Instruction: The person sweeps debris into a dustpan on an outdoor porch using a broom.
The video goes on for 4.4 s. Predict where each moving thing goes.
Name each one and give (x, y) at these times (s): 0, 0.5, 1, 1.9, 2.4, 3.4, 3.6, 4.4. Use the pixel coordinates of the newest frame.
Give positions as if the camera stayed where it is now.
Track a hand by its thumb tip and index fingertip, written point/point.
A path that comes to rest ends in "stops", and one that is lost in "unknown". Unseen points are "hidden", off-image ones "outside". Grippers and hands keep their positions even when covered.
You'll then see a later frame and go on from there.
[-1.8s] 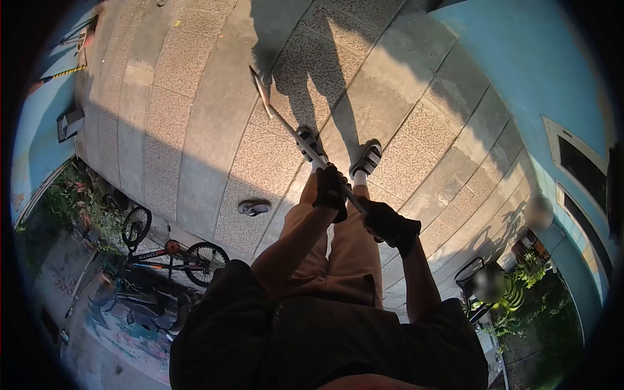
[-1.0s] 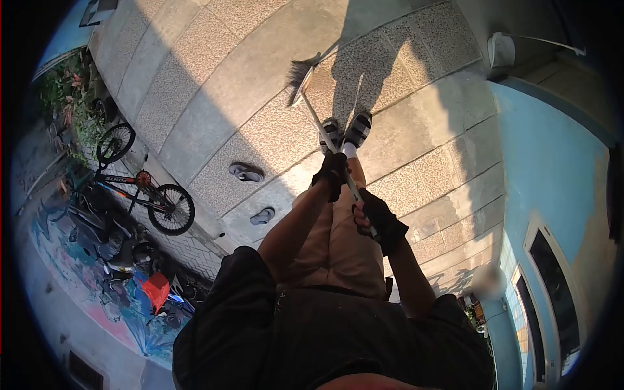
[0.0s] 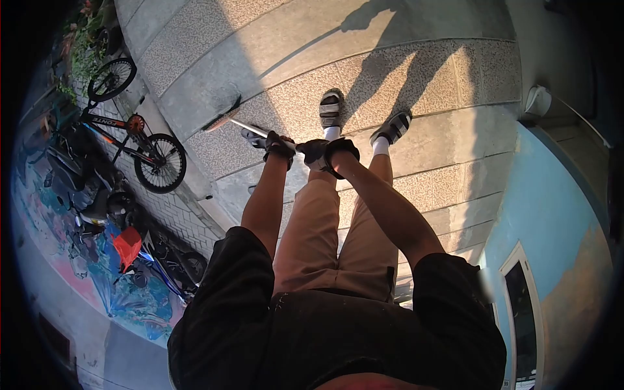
broom with grey handle and dark bristles: (253, 130) (259, 119) (345, 102) (369, 98) (296, 127) (347, 118) (370, 110) (401, 112)
left hand: (272, 131)/(278, 137) (291, 127)/(294, 134) (374, 133)/(380, 144) (393, 126)/(394, 132) (326, 144)/(331, 153) (369, 141)/(371, 148) (381, 134)/(382, 140) (399, 132)/(403, 140)
right hand: (311, 168)/(321, 159) (331, 168)/(333, 159) (404, 204)/(398, 180) (414, 198)/(413, 176) (373, 199)/(365, 183) (412, 198)/(409, 190) (422, 187)/(418, 183) (442, 201)/(435, 192)

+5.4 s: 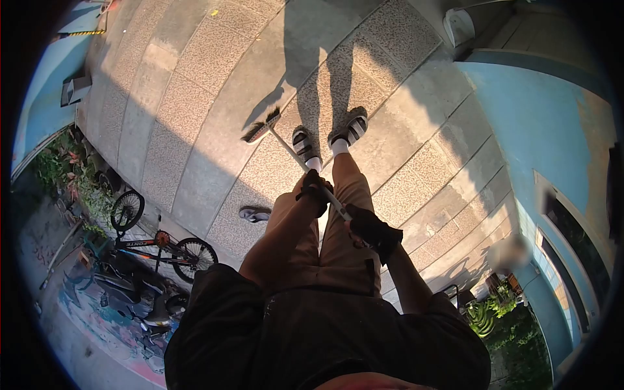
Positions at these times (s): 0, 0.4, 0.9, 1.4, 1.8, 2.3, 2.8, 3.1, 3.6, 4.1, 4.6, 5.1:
broom with grey handle and dark bristles: (291, 151) (372, 97) (401, 80) (258, 73) (263, 59) (294, 32) (302, 6) outside (448, 39) (432, 60) (408, 23) (446, 34)
left hand: (317, 169)/(319, 175) (377, 121)/(373, 123) (402, 110)/(405, 118) (270, 91)/(274, 100) (273, 75)/(272, 80) (313, 72)/(312, 75) (325, 65)/(328, 75) (364, 76)/(364, 93) (441, 99)/(436, 111) (406, 120)/(417, 123) (404, 70)/(400, 74) (456, 82)/(457, 95)
right hand: (348, 224)/(342, 209) (374, 178)/(374, 166) (432, 172)/(428, 183) (312, 141)/(303, 139) (282, 116)/(280, 108) (305, 142)/(311, 130) (327, 179)/(335, 139) (394, 285)/(412, 212) (459, 235)/(463, 195) (478, 193)/(475, 197) (418, 124)/(410, 106) (481, 146)/(475, 155)

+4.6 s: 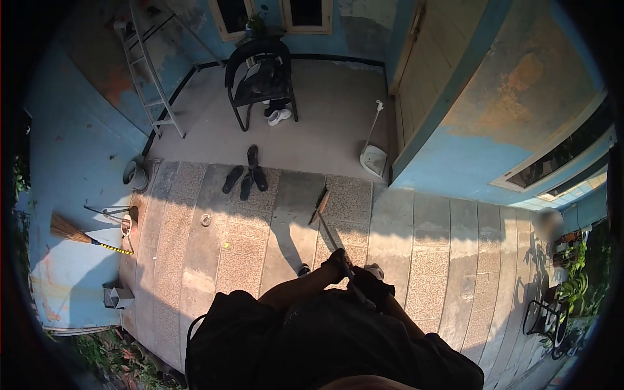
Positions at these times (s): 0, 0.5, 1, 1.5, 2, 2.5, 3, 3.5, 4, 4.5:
broom with grey handle and dark bristles: (331, 237) (346, 228) (339, 243) (339, 240) (334, 255) (375, 241) (363, 243) (373, 234) (296, 240) (375, 243)
left hand: (345, 252)/(343, 256) (368, 237)/(370, 243) (359, 256)/(359, 259) (360, 255)/(362, 259) (355, 267)/(359, 270) (393, 265)/(393, 268) (376, 257)/(376, 260) (391, 257)/(387, 257) (303, 253)/(303, 257) (381, 260)/(380, 261)
right hand: (352, 276)/(349, 270) (391, 256)/(390, 262) (378, 269)/(379, 276) (381, 273)/(383, 275) (377, 276)/(376, 276) (403, 292)/(407, 294) (382, 272)/(379, 269) (402, 272)/(399, 266) (313, 261)/(311, 262) (377, 275)/(378, 271)

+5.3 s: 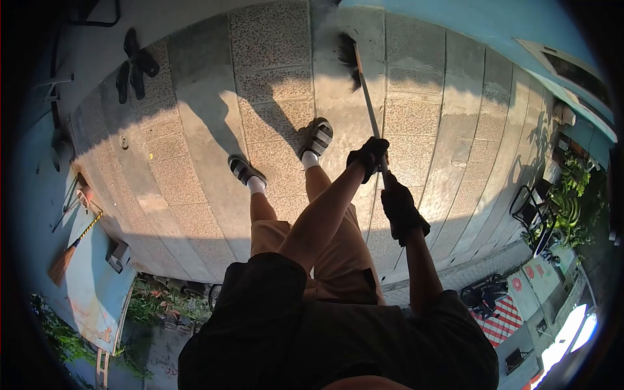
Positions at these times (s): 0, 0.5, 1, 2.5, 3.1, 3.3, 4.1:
broom with grey handle and dark bristles: (372, 119) (359, 141) (368, 188) (492, 140) (507, 177) (505, 157) (499, 170)
left hand: (386, 145)/(386, 152) (386, 161)/(383, 158) (397, 191)/(401, 196) (490, 178)/(501, 166) (493, 192)/(495, 190) (491, 170)/(491, 167) (482, 180)/(483, 177)
right hand: (385, 190)/(385, 175) (414, 213)/(407, 202) (435, 227)/(420, 222) (497, 210)/(493, 196) (500, 189)/(496, 192) (497, 164)/(493, 166) (495, 176)/(494, 176)

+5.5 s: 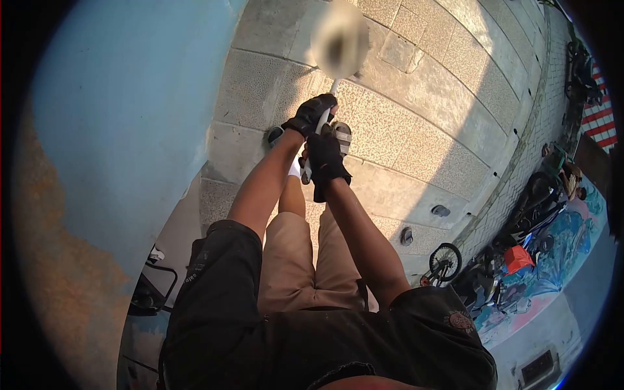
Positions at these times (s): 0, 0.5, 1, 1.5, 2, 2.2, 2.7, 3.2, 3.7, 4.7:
broom with grey handle and dark bristles: (332, 92) (265, 128) (266, 104) (297, 107) (251, 96) (280, 94) (243, 93) (254, 74) (257, 122) (269, 133)
left hand: (334, 102)/(334, 106) (302, 163)/(292, 161) (302, 136)/(299, 134) (318, 149)/(317, 147) (271, 129)/(271, 126) (296, 139)/(294, 136) (260, 131)/(261, 128) (271, 96)/(271, 85) (284, 160)/(284, 156) (304, 175)/(304, 169)
right hand: (311, 135)/(312, 129) (312, 218)/(307, 190) (321, 178)/(314, 154) (321, 202)/(322, 180) (277, 172)/(281, 150) (294, 189)/(302, 168) (264, 173)/(269, 154) (266, 133)/(267, 126) (293, 194)/(293, 180) (315, 214)/(314, 198)

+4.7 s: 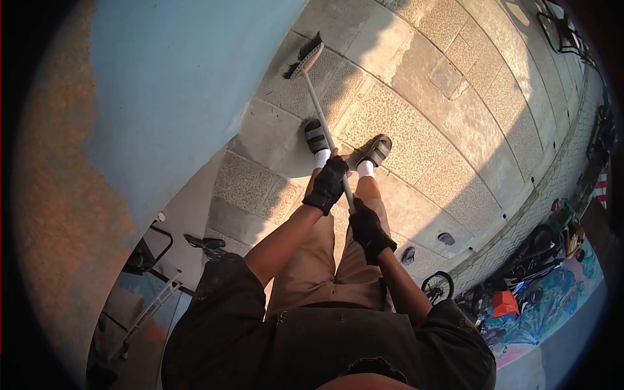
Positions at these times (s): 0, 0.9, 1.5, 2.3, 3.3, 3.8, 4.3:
broom with grey handle and dark bristles: (323, 121) (380, 151) (603, 189) hidden hidden hidden hidden
left hand: (346, 170)/(347, 164) (405, 189)/(396, 186) (560, 167)/(557, 162) unknown
right hand: (351, 210)/(353, 194) (428, 240)/(421, 220) unknown

